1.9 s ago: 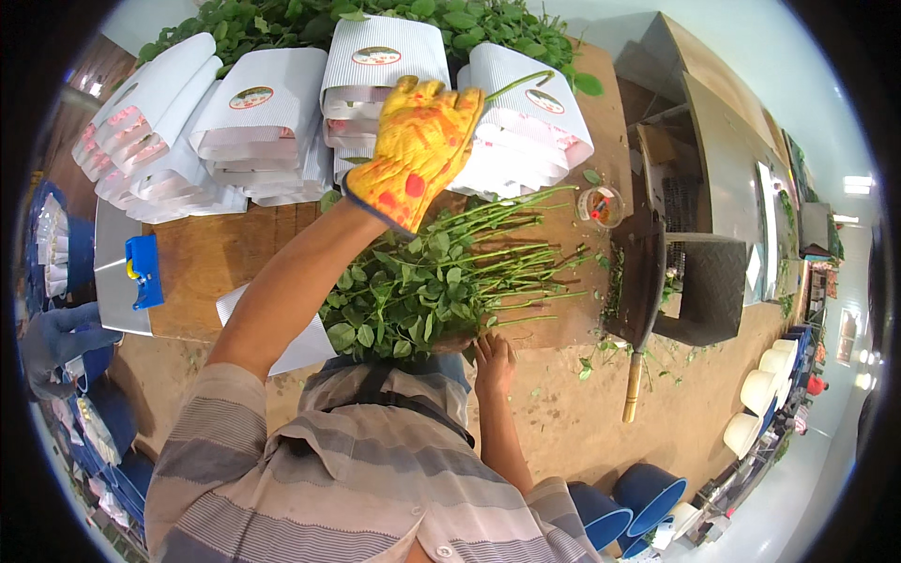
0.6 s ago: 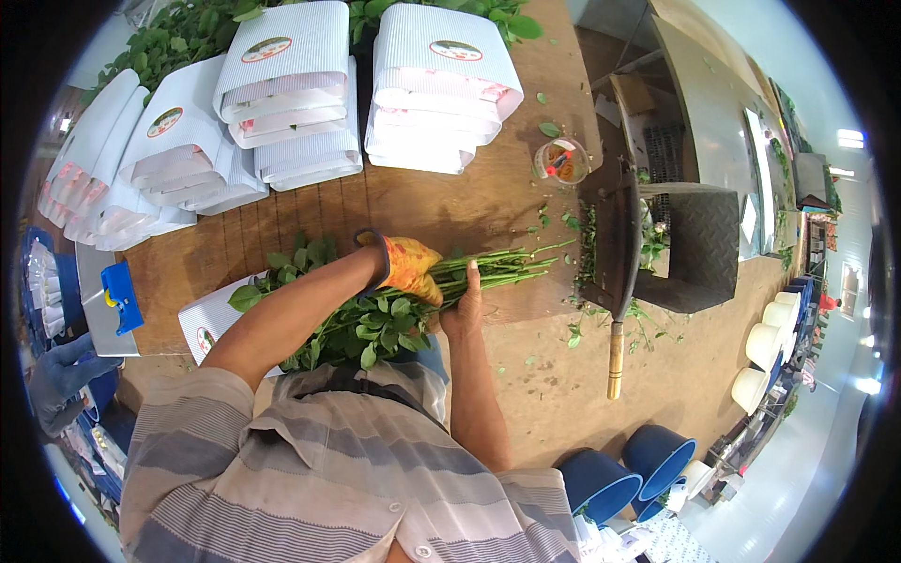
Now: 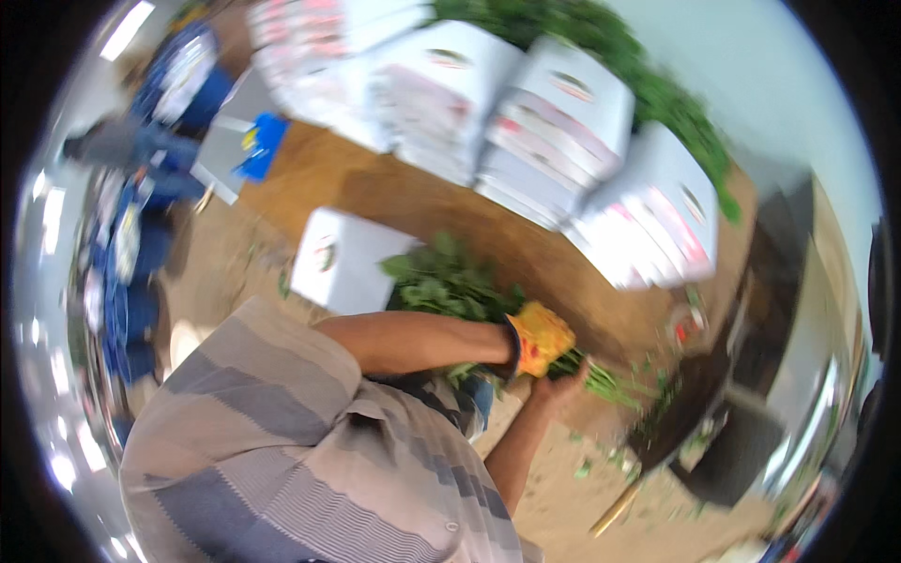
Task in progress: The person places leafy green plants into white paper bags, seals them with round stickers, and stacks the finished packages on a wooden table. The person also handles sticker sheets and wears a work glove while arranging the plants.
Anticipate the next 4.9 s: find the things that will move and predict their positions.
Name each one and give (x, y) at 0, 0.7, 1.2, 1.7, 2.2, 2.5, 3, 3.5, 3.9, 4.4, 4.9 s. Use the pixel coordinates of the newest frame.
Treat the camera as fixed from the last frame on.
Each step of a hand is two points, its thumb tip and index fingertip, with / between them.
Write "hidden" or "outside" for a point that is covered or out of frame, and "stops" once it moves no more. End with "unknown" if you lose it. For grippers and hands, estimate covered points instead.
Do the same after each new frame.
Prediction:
rose bouquet in white paper sleeve: (436, 289) (419, 296) (388, 267) (432, 288) (440, 290) (440, 290) (443, 290) (425, 276) (428, 269) (426, 270) (445, 305)
left hand: (543, 364)/(555, 343) (333, 311)/(349, 309) (322, 310)/(342, 297) (321, 308)/(336, 302) (330, 353)/(343, 322) (551, 353)/(584, 305) (559, 367)/(577, 335) (577, 357)/(573, 353) (593, 349)/(592, 344) (601, 340)/(601, 332) (556, 387)/(562, 378)
right hand: (586, 359)/(578, 342) (450, 270)/(477, 254) (432, 242)/(464, 231) (416, 236)/(443, 221) (485, 405)/(481, 402) (559, 411)/(544, 403) (582, 376)/(563, 369) (597, 371)/(581, 353) (601, 352)/(586, 338) (602, 348)/(589, 334) (593, 388)/(586, 380)

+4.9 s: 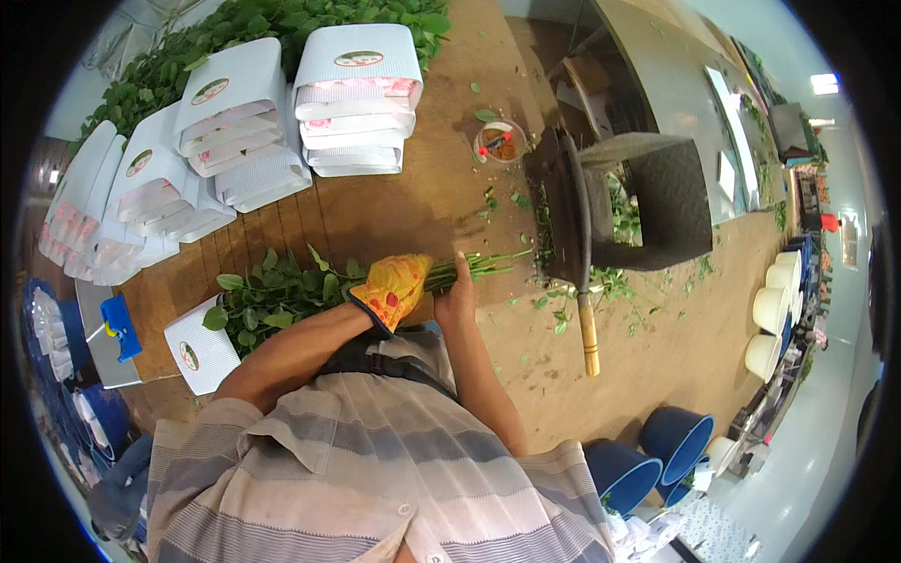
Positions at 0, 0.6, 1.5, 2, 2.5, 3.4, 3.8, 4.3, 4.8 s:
rose bouquet in white paper sleeve: (289, 303) (286, 301) (336, 261) (354, 240) (360, 226) (353, 231) (351, 246) (360, 250) (350, 271)
stem cutter blade with wooden handle: (581, 253) (581, 253) (641, 199) (655, 185) (644, 179) (633, 202) (624, 213) (602, 241) (577, 235)
left hand: (420, 283)/(420, 271) (432, 290)/(430, 278) (514, 240)/(513, 230) (547, 210)/(537, 203) (547, 188)/(540, 178) (539, 205)/(531, 199) (546, 218)/(539, 217) (536, 222)/(532, 218) (521, 247)/(515, 248)
right hand: (456, 255)/(449, 255) (471, 266)/(461, 264) (789, 254)/(755, 250) (796, 195)/(768, 209) (791, 182)/(763, 194) (774, 268)/(746, 292) (754, 297)/(722, 301) (657, 358)/(655, 326) (583, 340)/(596, 322)

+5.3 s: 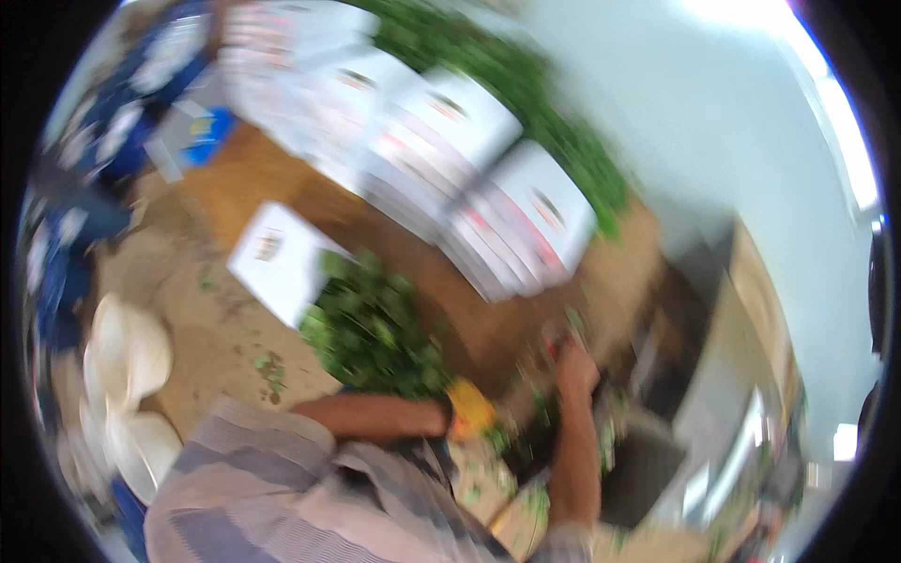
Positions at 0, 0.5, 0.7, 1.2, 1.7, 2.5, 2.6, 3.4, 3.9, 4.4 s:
rose bouquet in white paper sleeve: (359, 321) (359, 319) (366, 315) (365, 312) (379, 339) (384, 340) (384, 339) (377, 338) (378, 358) (396, 349)
thin rubber band: hidden hidden hidden hidden (544, 423) (517, 424) (515, 421) (499, 423) (492, 403) hidden
left hand: (473, 436)/(476, 422) (490, 422)/(483, 418) (491, 419)/(490, 413) (498, 411)/(501, 402) (492, 404)/(496, 395) (491, 413)/(499, 402) (491, 413)/(499, 402) (486, 421)/(495, 409) (477, 450)/(484, 438) (492, 423)/(512, 412)
right hand: (559, 352)/(565, 353) (563, 356)/(565, 352) (564, 351)/(569, 346) (574, 348)/(582, 348) (566, 436)/(557, 437) (538, 453)/(529, 449) (537, 451)/(528, 447) (509, 441)/(502, 442) (520, 405)/(520, 410) (475, 408)/(481, 412)

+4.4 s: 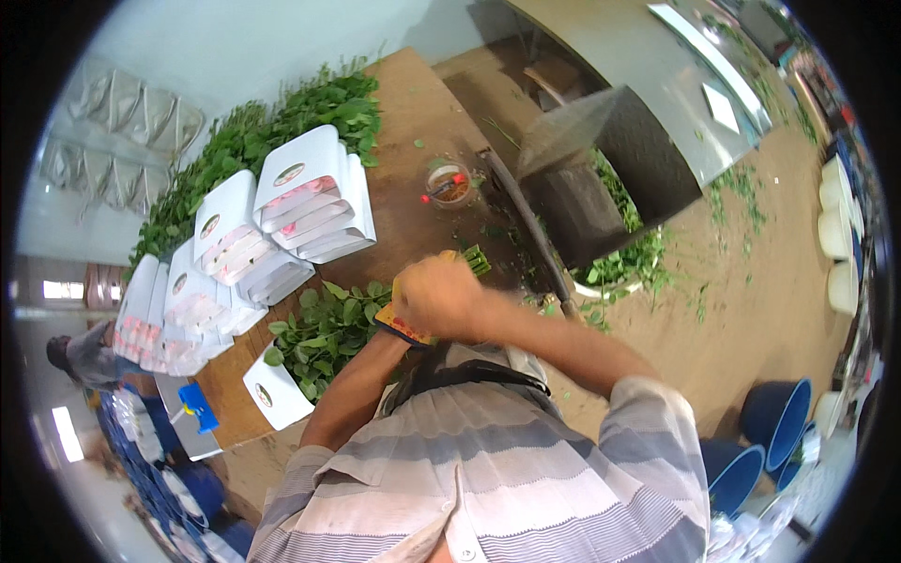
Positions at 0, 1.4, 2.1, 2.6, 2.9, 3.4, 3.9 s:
rose bouquet in white paper sleeve: (327, 338) (326, 332) (318, 329) (327, 317) (348, 330) (325, 342) (306, 385)
thin rubber band: hidden (438, 263) (424, 257) (436, 235) (467, 255) hidden hidden
left hand: (454, 285)/(452, 262) (425, 284)/(424, 243) (415, 277)/(416, 238) (434, 256)/(429, 219) (383, 269)/(369, 246) (274, 348)/(270, 337) (302, 387)/(312, 362)
right hand: (400, 298)/(418, 293) (490, 233)/(485, 233) (468, 260)/(468, 257) (473, 278)/(470, 276) (472, 311)/(465, 317) (417, 362)/(412, 365) (377, 391)/(372, 377)

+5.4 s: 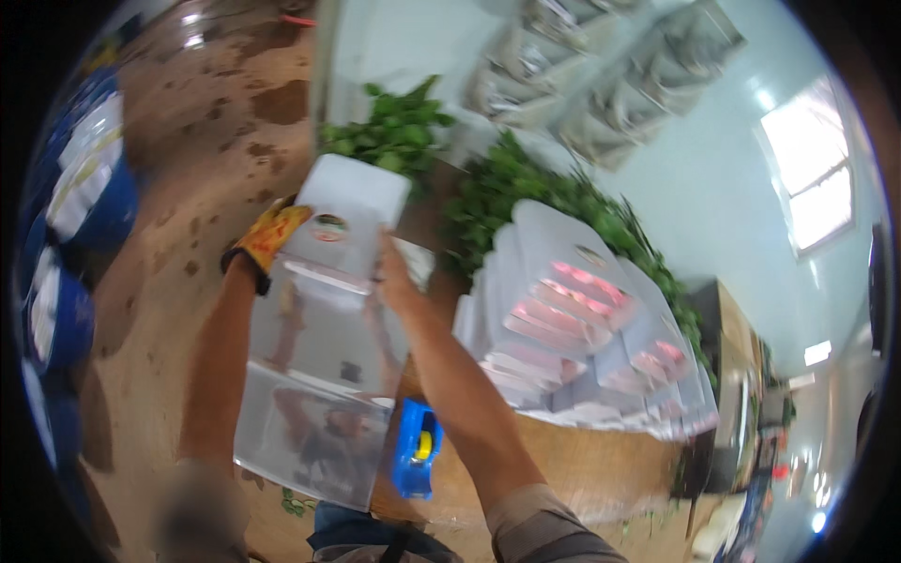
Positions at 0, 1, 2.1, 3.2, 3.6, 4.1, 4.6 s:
rose bouquet in white paper sleeve: (363, 180) (605, 444) hidden hidden hidden hidden hidden
rose bouquet in white paper sleeve: (702, 382) (702, 382) (705, 380) (763, 361) (701, 446) (615, 485) (638, 489)
left hand: (299, 224)/(298, 208) (598, 467)/(588, 466) (715, 373)/(702, 362) (761, 364)/(750, 337) (681, 430)/(666, 405) (606, 468)/(595, 442) (638, 469)/(646, 447)
right hand: (379, 233)/(374, 236) (585, 562)/(571, 552) (698, 396)/(684, 392) (762, 384)/(756, 362) (694, 490)/(695, 477) (583, 515)/(561, 520) (601, 527)/(584, 522)

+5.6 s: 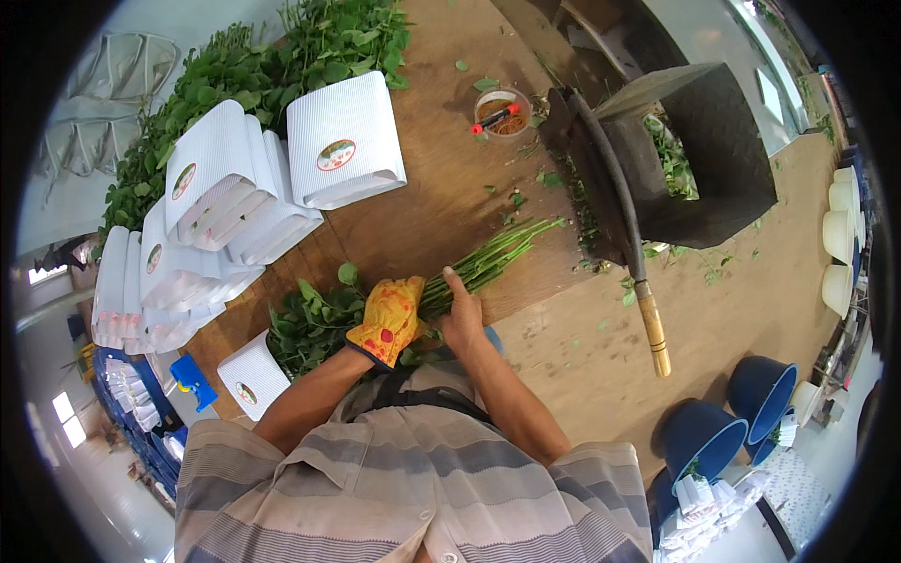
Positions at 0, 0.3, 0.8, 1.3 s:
rose bouquet in white paper sleeve: (331, 327) (324, 336) (317, 349) (310, 356)
left hand: (425, 318)/(419, 290) (413, 319)/(410, 300) (453, 339)/(449, 281) (443, 327)/(435, 311)
right hand: (448, 270)/(444, 277) (459, 271)/(453, 268) (468, 288)/(467, 280) (588, 336)/(567, 316)

